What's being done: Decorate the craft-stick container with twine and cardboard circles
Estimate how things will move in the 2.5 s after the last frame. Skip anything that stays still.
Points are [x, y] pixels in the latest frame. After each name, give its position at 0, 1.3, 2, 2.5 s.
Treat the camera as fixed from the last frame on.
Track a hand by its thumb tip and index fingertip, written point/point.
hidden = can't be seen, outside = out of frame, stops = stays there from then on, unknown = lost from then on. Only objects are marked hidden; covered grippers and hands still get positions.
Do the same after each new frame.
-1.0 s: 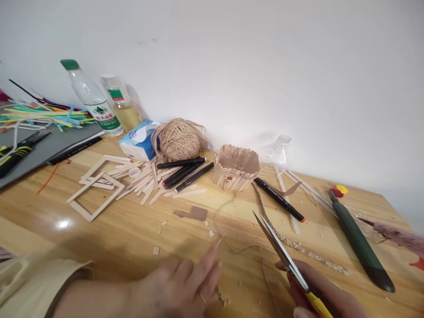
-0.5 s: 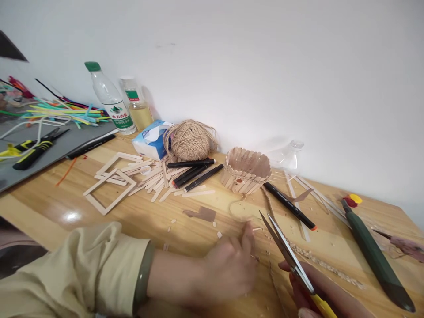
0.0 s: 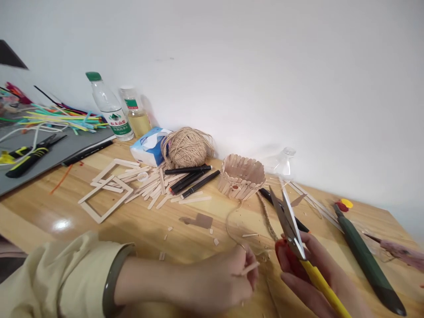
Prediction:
yellow-handled scissors: [301, 254] [282, 246] [278, 246] [275, 244]
flat wooden craft stick: [248, 269] [256, 228] [260, 236] [259, 237]
left hand: [243, 290]/[254, 281] [270, 224]/[259, 230] [276, 229]/[260, 236] [272, 231]/[257, 235]
right hand: [279, 262]/[280, 241] [288, 271]/[257, 235] [285, 278]/[256, 237] [286, 278]/[257, 244]

